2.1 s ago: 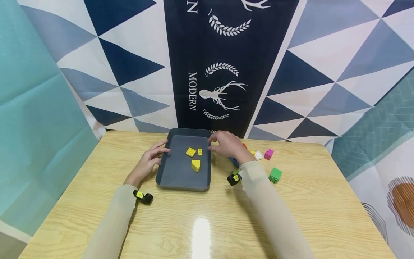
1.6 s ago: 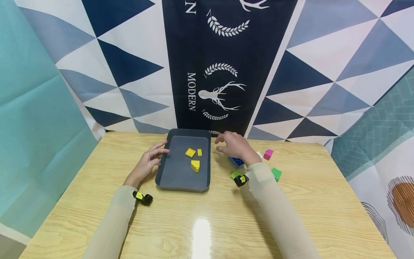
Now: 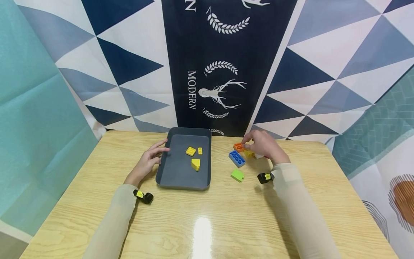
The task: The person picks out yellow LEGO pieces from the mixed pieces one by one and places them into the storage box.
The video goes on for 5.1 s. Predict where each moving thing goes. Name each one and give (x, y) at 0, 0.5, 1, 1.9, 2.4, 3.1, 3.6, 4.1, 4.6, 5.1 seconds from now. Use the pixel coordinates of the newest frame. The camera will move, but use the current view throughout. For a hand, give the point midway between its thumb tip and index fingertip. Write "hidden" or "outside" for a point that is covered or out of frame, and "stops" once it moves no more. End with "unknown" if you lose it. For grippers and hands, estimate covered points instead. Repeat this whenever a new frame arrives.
yellow LEGO brick: (249, 153) (249, 153) (249, 151) (249, 152) (249, 152) (249, 151) (249, 151) (250, 149) (250, 148) (250, 144)
right hand: (249, 146) (250, 152) (250, 156) (251, 157) (252, 156) (251, 155) (251, 154) (251, 153) (251, 150) (251, 145)

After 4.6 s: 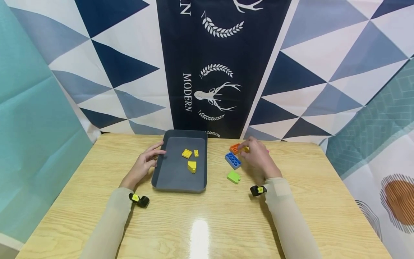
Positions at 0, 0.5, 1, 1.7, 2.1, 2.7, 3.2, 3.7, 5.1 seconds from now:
yellow LEGO brick: (246, 150) (246, 146) (248, 142) (246, 144) (244, 140) (239, 142) (230, 142) (217, 142) (197, 147)
right hand: (247, 151) (247, 146) (250, 141) (247, 143) (245, 140) (240, 142) (231, 142) (218, 143) (198, 150)

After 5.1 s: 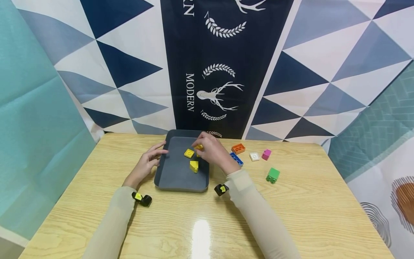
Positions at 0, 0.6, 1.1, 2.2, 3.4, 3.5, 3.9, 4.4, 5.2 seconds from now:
yellow LEGO brick: (199, 147) (197, 150) (196, 154) (195, 158) (195, 160) stops
right hand: (200, 150) (199, 154) (199, 158) (198, 161) (200, 165) (199, 165) (198, 165) (196, 158) (194, 147)

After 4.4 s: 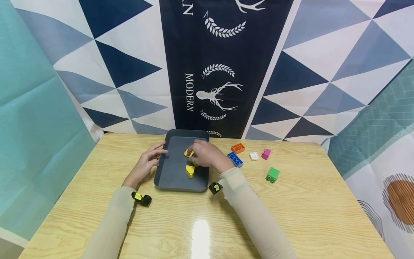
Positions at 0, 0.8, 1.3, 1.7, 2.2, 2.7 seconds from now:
right hand: (195, 158) (193, 147) (204, 148) (216, 148) (232, 147) (248, 145)

